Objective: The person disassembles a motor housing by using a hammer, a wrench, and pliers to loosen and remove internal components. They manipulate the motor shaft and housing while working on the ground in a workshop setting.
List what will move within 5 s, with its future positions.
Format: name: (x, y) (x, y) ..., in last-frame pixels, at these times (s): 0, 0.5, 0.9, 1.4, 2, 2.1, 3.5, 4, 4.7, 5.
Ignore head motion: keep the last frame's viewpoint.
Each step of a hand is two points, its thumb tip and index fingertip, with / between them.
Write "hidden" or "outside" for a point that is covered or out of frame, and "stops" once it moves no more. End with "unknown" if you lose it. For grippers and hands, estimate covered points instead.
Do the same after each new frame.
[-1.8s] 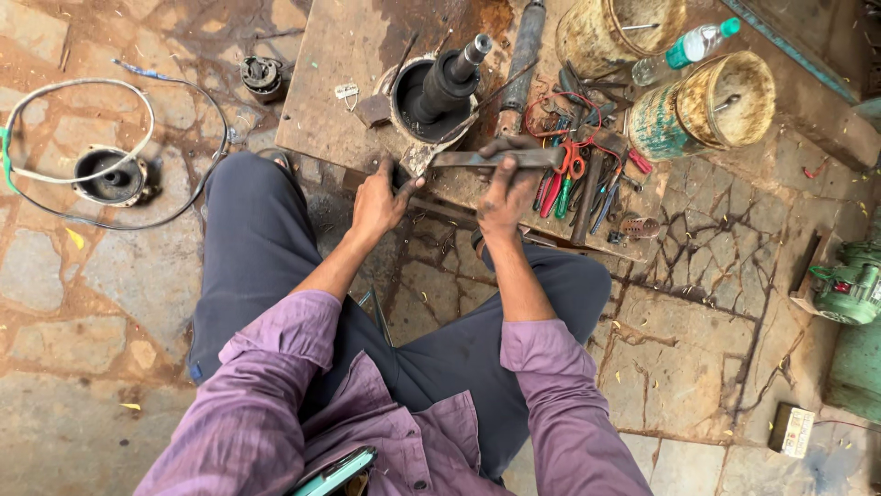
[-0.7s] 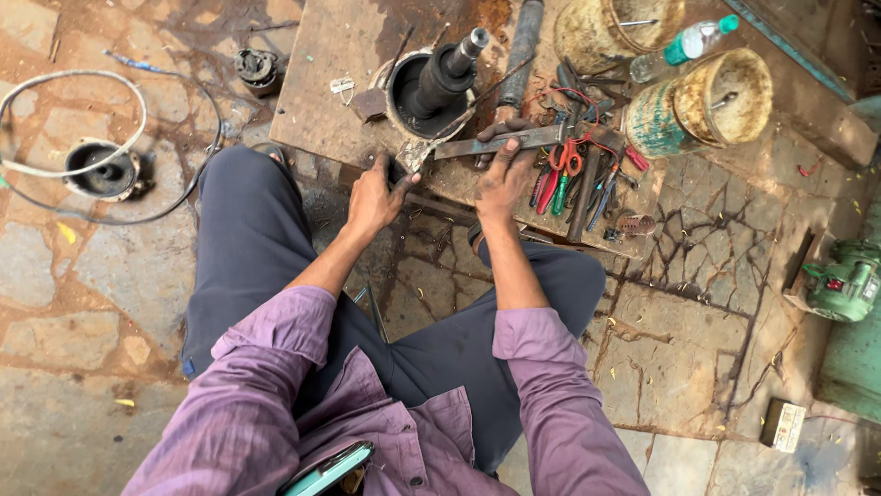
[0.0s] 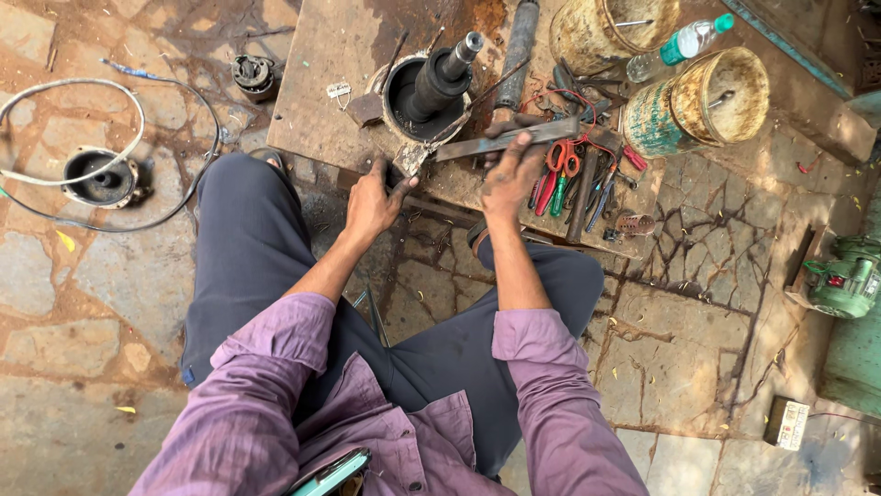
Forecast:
flat steel chisel bar: (507, 139) (518, 132) (517, 133) (505, 135) (510, 132) (516, 134) (515, 131) (532, 121) (545, 138) (486, 154)
left hand: (416, 179)/(385, 161) (417, 178)/(388, 160) (417, 181)/(388, 165) (418, 180)/(390, 166) (418, 179)/(388, 165) (417, 179)/(388, 164) (420, 190)/(379, 160) (403, 166)/(388, 159) (408, 171)/(401, 168) (415, 182)/(397, 167)
right hand: (528, 134)/(514, 120) (540, 126)/(531, 118) (547, 123)/(532, 113) (531, 124)/(515, 119) (534, 126)/(516, 116) (542, 127)/(526, 118) (532, 125)/(540, 120) (551, 122)/(561, 115) (538, 156)/(555, 132) (503, 151)/(505, 142)

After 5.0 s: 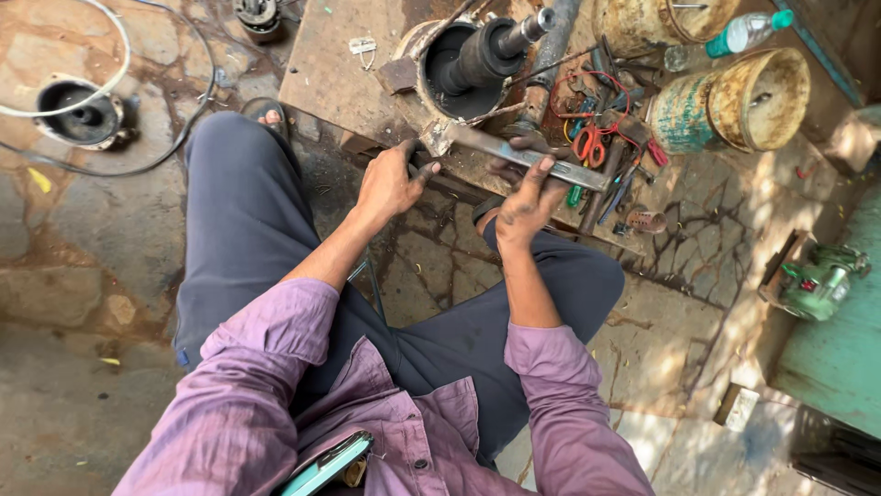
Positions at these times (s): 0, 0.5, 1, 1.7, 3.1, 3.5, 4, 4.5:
flat steel chisel bar: (527, 156) (513, 162) (494, 154) (470, 171) (444, 173) (444, 182) (426, 181) (421, 174)
left hand: (439, 168)/(420, 148) (438, 173)/(415, 157) (438, 175)/(418, 156) (426, 168)/(403, 151) (421, 176)/(405, 160) (419, 178)/(405, 160) (407, 181)/(401, 154) (408, 181)/(401, 162)
right hand: (549, 158)/(550, 145) (522, 166)/(526, 153) (504, 155)/(503, 145) (453, 192)/(467, 174) (421, 180)/(435, 159) (415, 205)/(434, 180) (417, 217)/(411, 185) (415, 205)/(401, 177)

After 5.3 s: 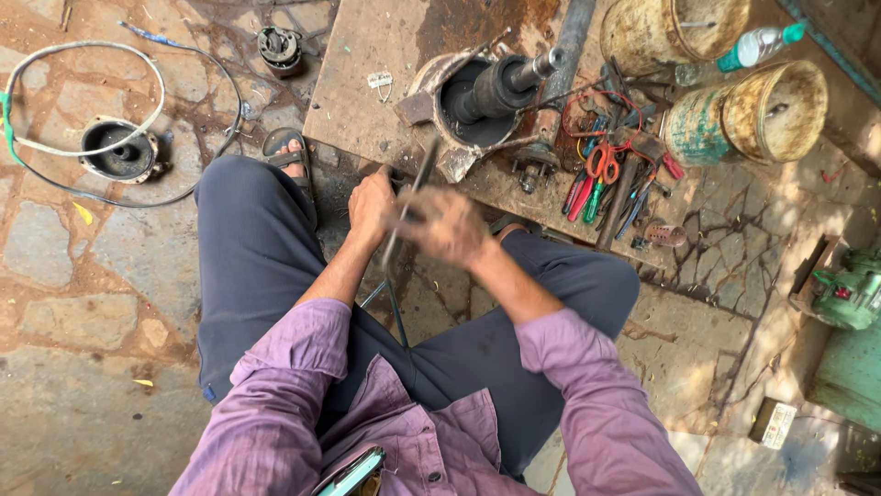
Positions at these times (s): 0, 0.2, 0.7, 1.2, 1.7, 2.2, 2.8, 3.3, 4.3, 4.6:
flat steel chisel bar: (410, 204) (405, 207) (404, 208) (412, 199) (414, 202) (407, 219) (417, 198) (406, 210) (412, 175) (403, 186)
left hand: (397, 192)/(387, 180) (391, 184)/(386, 173) (394, 185)/(390, 173) (398, 190)/(385, 177) (398, 193)/(382, 178) (396, 183)/(383, 174) (361, 140)/(349, 126) stops
right hand: (405, 217)/(376, 217) (404, 239)/(376, 229) (404, 233)/(370, 221) (410, 229)/(383, 215) (421, 228)/(383, 216) (406, 231)/(370, 238) (420, 229)/(384, 215) (407, 232)/(377, 221) (416, 182)/(382, 168) (395, 207)/(378, 200)

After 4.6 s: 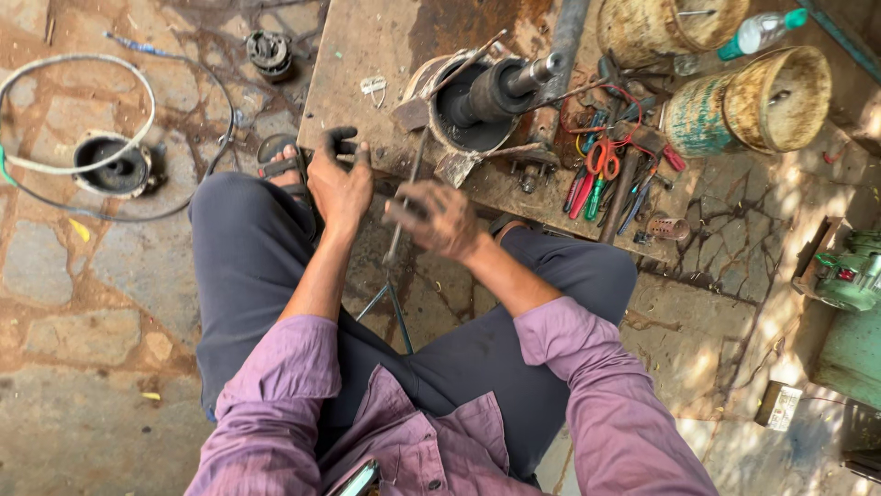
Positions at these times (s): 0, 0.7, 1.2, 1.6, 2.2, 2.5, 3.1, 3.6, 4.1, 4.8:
flat steel chisel bar: (406, 196) (403, 214) (407, 198) (393, 202) (373, 170) (376, 163) (379, 152) (379, 147) (383, 151) (369, 158)
left hand: (361, 147)/(349, 134) (357, 145)/(346, 133) (358, 143)/(349, 129) (412, 190)/(408, 152) (411, 154)/(402, 143) (412, 141)/(402, 130) (414, 134)/(406, 126) (413, 132)/(409, 124) (414, 129)/(409, 121) (398, 130)/(396, 126)
right hand: (399, 217)/(381, 212) (399, 232)/(384, 232) (405, 221)/(386, 223) (386, 222)/(388, 188) (493, 165)/(506, 157) (521, 127)/(553, 105) (506, 120)/(550, 89) (509, 121)/(548, 92) (513, 120)/(554, 90) (513, 119)/(554, 88)

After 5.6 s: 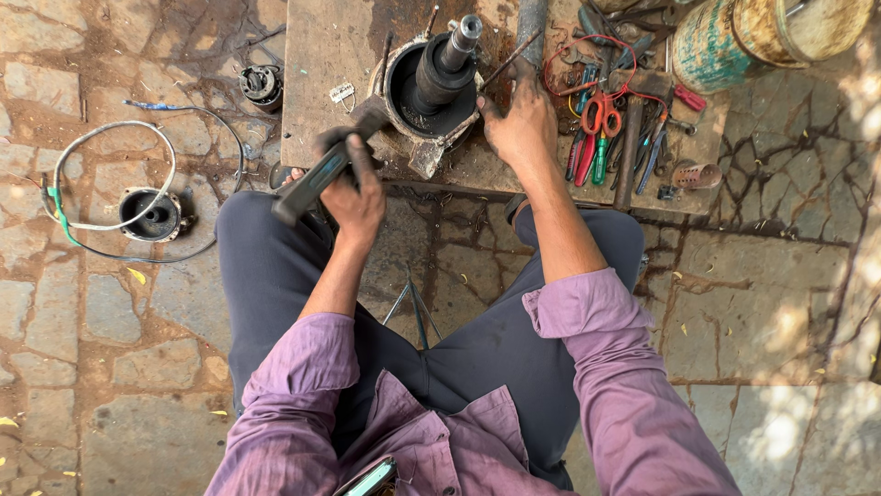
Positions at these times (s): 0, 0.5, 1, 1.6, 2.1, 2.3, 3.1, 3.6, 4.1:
flat steel chisel bar: (328, 165) (331, 168) (334, 170) (343, 170) (354, 187) (355, 188) (380, 201) (395, 204) (391, 201)
left hand: (353, 139)/(351, 133) (357, 139)/(356, 136) (360, 143)/(360, 140) (369, 145)/(369, 142) (376, 159)/(374, 155) (376, 158)/(377, 156) (404, 171)/(392, 169) (419, 173)/(403, 169) (415, 171)/(398, 168)

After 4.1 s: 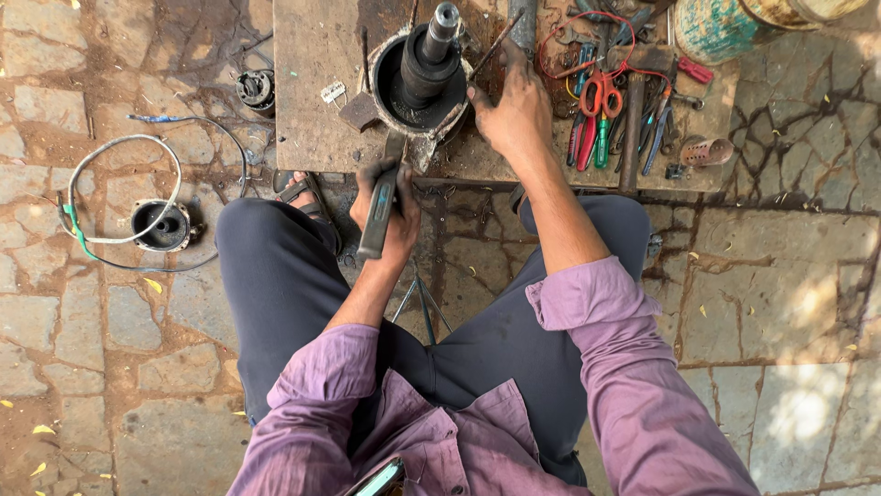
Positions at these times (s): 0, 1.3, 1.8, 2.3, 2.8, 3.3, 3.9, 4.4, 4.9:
flat steel chisel bar: (383, 197) (439, 206) (440, 207) (442, 209) (440, 204) (471, 206) (608, 133) (563, 71) (538, 61)
left hand: (404, 166)/(387, 164) (437, 187)/(429, 168) (435, 191)/(429, 171) (434, 193)/(430, 170) (435, 204)/(432, 175) (451, 191)/(448, 158) (375, 154)/(367, 158) (390, 145)/(391, 167) (393, 148)/(386, 175)
right hand: (474, 95)/(513, 38) (475, 93)/(513, 38) (477, 93)/(515, 41) (478, 94)/(516, 44) (478, 117)/(488, 94) (452, 219)/(454, 196) (639, 147)/(621, 117) (605, 29)/(590, 49) (573, 22)/(569, 24)

